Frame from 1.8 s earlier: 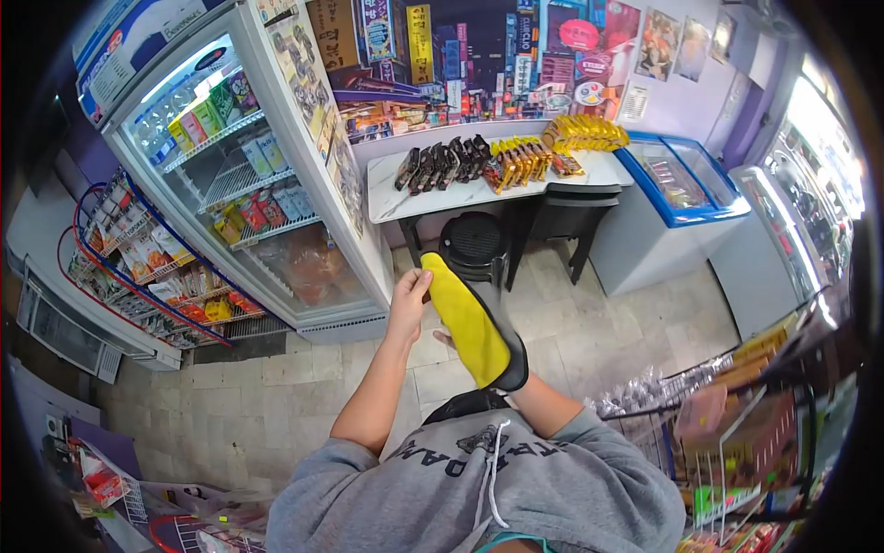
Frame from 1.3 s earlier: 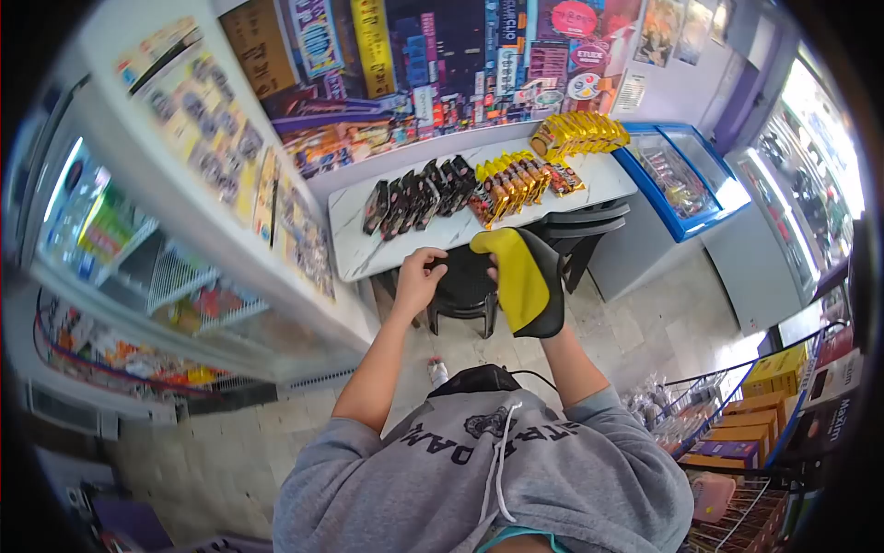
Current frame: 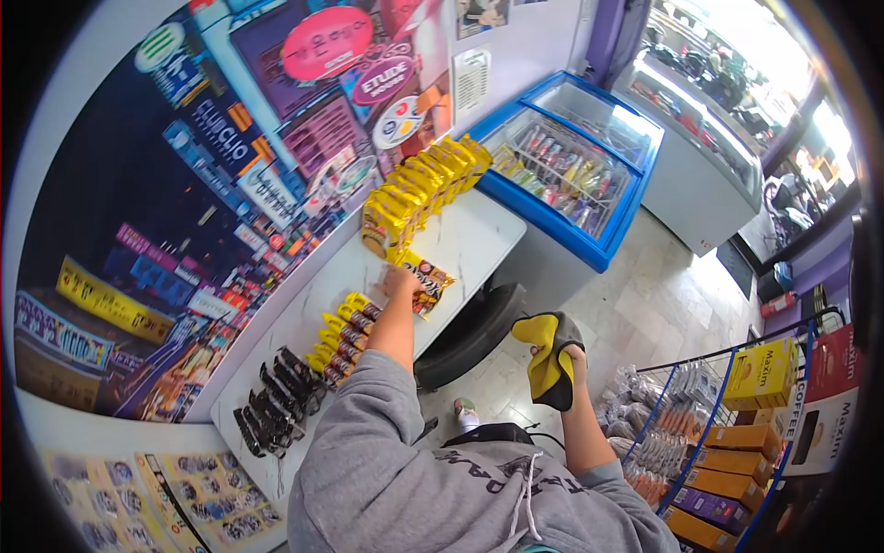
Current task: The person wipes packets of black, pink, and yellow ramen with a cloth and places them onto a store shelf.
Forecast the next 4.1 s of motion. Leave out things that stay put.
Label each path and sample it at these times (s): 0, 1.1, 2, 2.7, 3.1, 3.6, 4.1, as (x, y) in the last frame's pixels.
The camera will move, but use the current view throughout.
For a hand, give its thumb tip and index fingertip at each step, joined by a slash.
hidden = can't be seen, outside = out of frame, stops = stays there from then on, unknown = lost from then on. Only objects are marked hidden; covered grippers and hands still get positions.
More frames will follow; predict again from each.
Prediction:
yellow and gray cloth: (550, 357) (393, 310) (375, 407) (460, 288) (469, 291) (467, 275) (478, 223)
yellow jjajang ramen packet: (427, 283) (357, 334) (286, 473) (408, 303) (419, 292) (433, 281) (433, 281)
yellow jjajang ramen packet: (366, 310) (366, 310) (366, 310) (366, 310) (366, 310) (385, 324) (391, 263)
left hand: (423, 286)/(386, 264) (385, 344)/(367, 315) (272, 482)/(267, 453) (397, 317)/(385, 298) (406, 297)/(400, 294) (382, 314)/(387, 304) (384, 281)/(374, 279)
right hand: (563, 347)/(544, 328) (377, 318)/(361, 286) (368, 359)/(357, 347) (441, 261)/(431, 266) (447, 270)/(443, 271) (463, 260)/(464, 256) (487, 230)/(475, 222)

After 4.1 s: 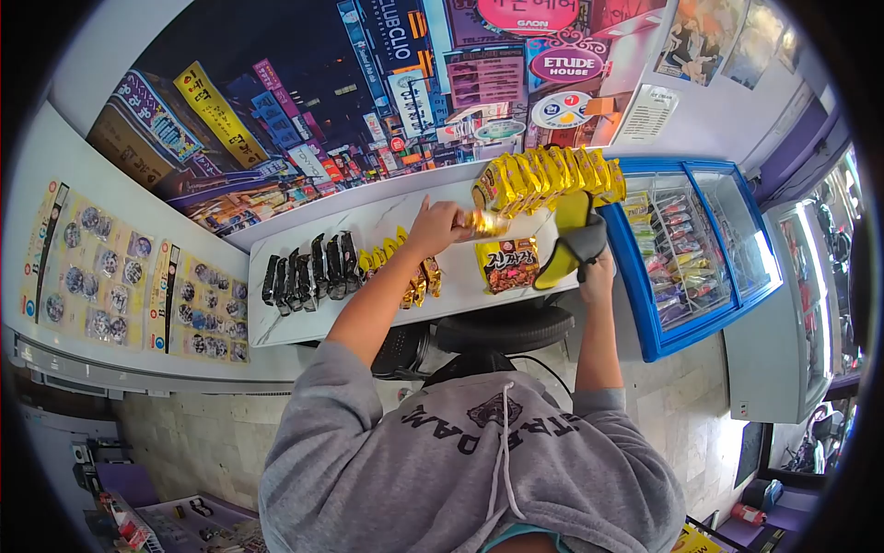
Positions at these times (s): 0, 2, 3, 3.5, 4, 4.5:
yellow and gray cloth: (573, 242) (560, 281) (560, 273) (470, 230) (481, 241) (508, 225)
yellow jjajang ramen packet: (479, 224) (504, 272) (528, 266) (528, 266) (528, 266) hidden
yellow jjajang ramen packet: hidden (411, 261) (432, 266) (429, 213) (432, 236) (464, 251)
left hand: (464, 234)/(456, 227) (502, 226)/(496, 232) (432, 255)/(444, 254) (435, 209)/(427, 204) (444, 221)/(437, 221) (448, 226)/(441, 224)
right hand: (577, 253)/(572, 239) (541, 247)/(536, 247) (563, 255)/(562, 251) (456, 225)/(469, 183) (464, 230)/(463, 185) (493, 207)/(493, 195)

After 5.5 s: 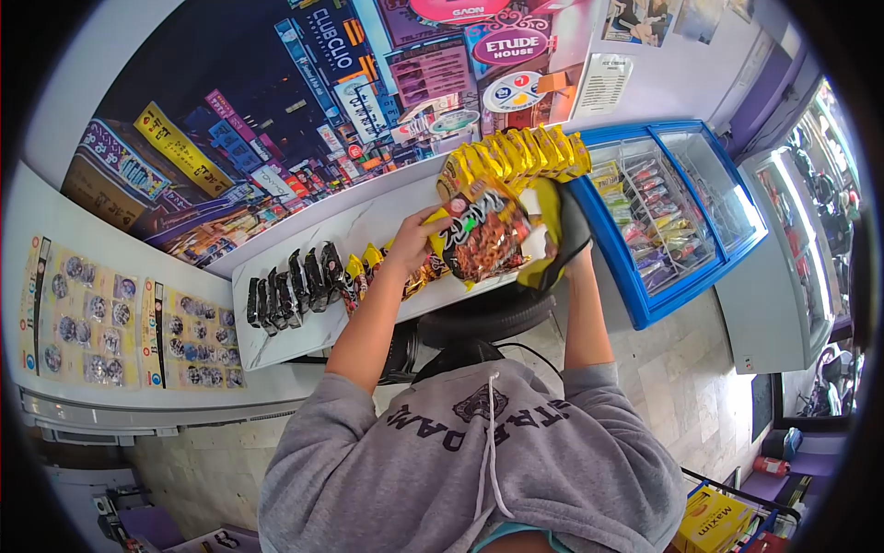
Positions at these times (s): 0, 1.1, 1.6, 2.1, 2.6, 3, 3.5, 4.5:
yellow jjajang ramen packet: hidden hidden hidden (555, 509) outside hidden hidden hidden
yellow jjajang ramen packet: hidden hidden hidden (523, 521) outside outside hidden hidden
yellow jjajang ramen packet: (482, 235) (490, 238) (512, 244) outside outside outside hidden hidden
left hand: (449, 217)/(451, 204) (466, 244)/(468, 254) (485, 238)/(490, 239) (455, 466)/(489, 451) outside outside unknown
right hand: (559, 209)/(544, 212) (508, 228)/(520, 232) (537, 249)/(540, 242) (473, 541)/(513, 531) outside outside unknown

